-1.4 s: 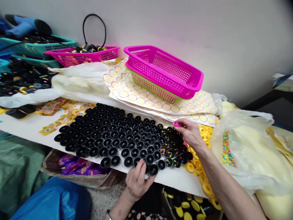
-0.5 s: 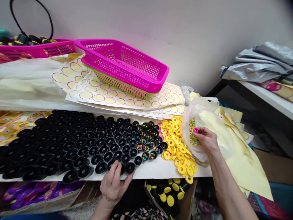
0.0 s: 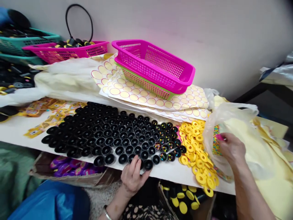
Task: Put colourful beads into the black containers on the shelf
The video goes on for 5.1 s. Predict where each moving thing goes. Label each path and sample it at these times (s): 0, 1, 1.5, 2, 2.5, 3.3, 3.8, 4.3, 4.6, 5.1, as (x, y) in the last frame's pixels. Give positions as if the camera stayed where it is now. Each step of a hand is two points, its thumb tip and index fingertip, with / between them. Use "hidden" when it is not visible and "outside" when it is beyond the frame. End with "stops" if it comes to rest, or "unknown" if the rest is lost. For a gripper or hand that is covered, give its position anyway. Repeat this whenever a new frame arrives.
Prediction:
small pink plastic scoop: (219, 137) (160, 135) (187, 130) (204, 133) (221, 136) (162, 134) (160, 130) (154, 130) (171, 126) (198, 133)
right hand: (215, 138)/(214, 136) (163, 135)/(161, 140) (188, 133)/(185, 130) (205, 138)/(205, 138) (216, 139)/(220, 134) (161, 135)/(158, 136) (160, 133)/(158, 132) (159, 132)/(156, 134) (172, 129)/(169, 128) (210, 140)/(212, 141)

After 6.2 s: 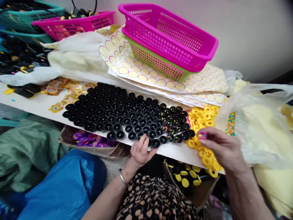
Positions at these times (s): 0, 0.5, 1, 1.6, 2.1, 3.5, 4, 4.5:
small pink plastic scoop: (202, 135) (165, 139) (222, 128) (229, 125) (226, 128) hidden (237, 129) hidden
right hand: (201, 140)/(202, 134) (172, 142)/(165, 141) (218, 130)/(218, 126) (225, 128)/(227, 125) (224, 130)/(221, 129) (164, 123)/(161, 125) (229, 129)/(232, 126) (215, 125)/(213, 125)

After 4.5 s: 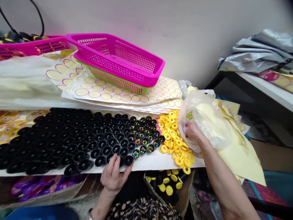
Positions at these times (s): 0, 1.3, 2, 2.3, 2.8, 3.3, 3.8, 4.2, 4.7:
small pink plastic scoop: hidden (134, 138) (134, 148) (134, 147) (166, 136) (192, 128) (140, 148) (134, 148) (192, 130)
left hand: (130, 160)/(119, 157) (131, 167)/(119, 162) (131, 167)/(120, 162) (130, 167)/(120, 162) (129, 166)/(119, 161) (129, 162)/(119, 156) (130, 165)/(121, 161) stops
right hand: (181, 128)/(180, 127) (136, 138)/(134, 140) (135, 148)/(134, 151) (136, 147)/(134, 150) (186, 134)/(186, 134) (189, 130)/(192, 127) (142, 149)/(137, 150) (138, 148)/(135, 149) (189, 131)/(189, 131)

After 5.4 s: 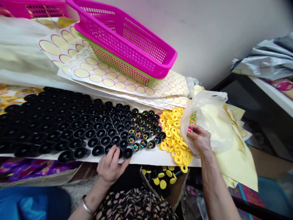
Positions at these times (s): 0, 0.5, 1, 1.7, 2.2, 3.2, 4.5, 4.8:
small pink plastic scoop: (190, 129) (181, 128) (134, 134) (134, 146) (160, 137) (191, 127) (127, 146) (138, 140)
left hand: (128, 154)/(119, 150) (128, 157)/(119, 152) (129, 159)/(119, 154) (128, 160)/(119, 154) (128, 161)/(119, 154) (128, 156)/(119, 151) (128, 161)/(120, 154) (129, 160)/(119, 154)
right hand: (186, 131)/(188, 128) (178, 133)/(182, 126) (133, 138)/(132, 136) (134, 147)/(130, 148) (132, 159)/(129, 159) (186, 128)/(186, 127) (129, 146)/(127, 151) (139, 145)/(136, 141)

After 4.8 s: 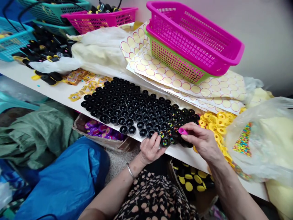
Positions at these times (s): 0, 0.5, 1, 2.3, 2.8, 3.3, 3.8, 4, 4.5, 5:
small pink plastic scoop: (183, 131) (171, 143) (209, 137) (249, 137) (250, 139) (250, 141) (251, 140) (253, 139) (254, 141) (254, 141)
right hand: (183, 136)/(181, 131) (175, 145)/(168, 145) (209, 141)/(209, 134) (243, 137)/(245, 137) (245, 142)/(252, 137) (245, 140)/(248, 139) (245, 139)/(248, 140) (248, 139)/(252, 138) (248, 141)/(251, 140) (248, 144)/(255, 139)

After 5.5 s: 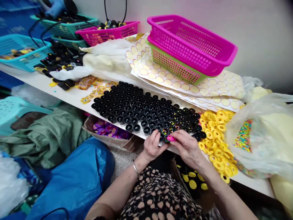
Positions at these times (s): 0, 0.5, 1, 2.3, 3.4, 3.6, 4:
small pink plastic scoop: (171, 138) (209, 135) (249, 132) (229, 132) (241, 133) (242, 132) (244, 131)
right hand: (172, 141)/(167, 139) (162, 139)/(160, 141) (248, 133)/(246, 129) (227, 136)/(232, 128) (234, 134)/(234, 133) (227, 133)/(227, 133) (240, 134)/(242, 130)

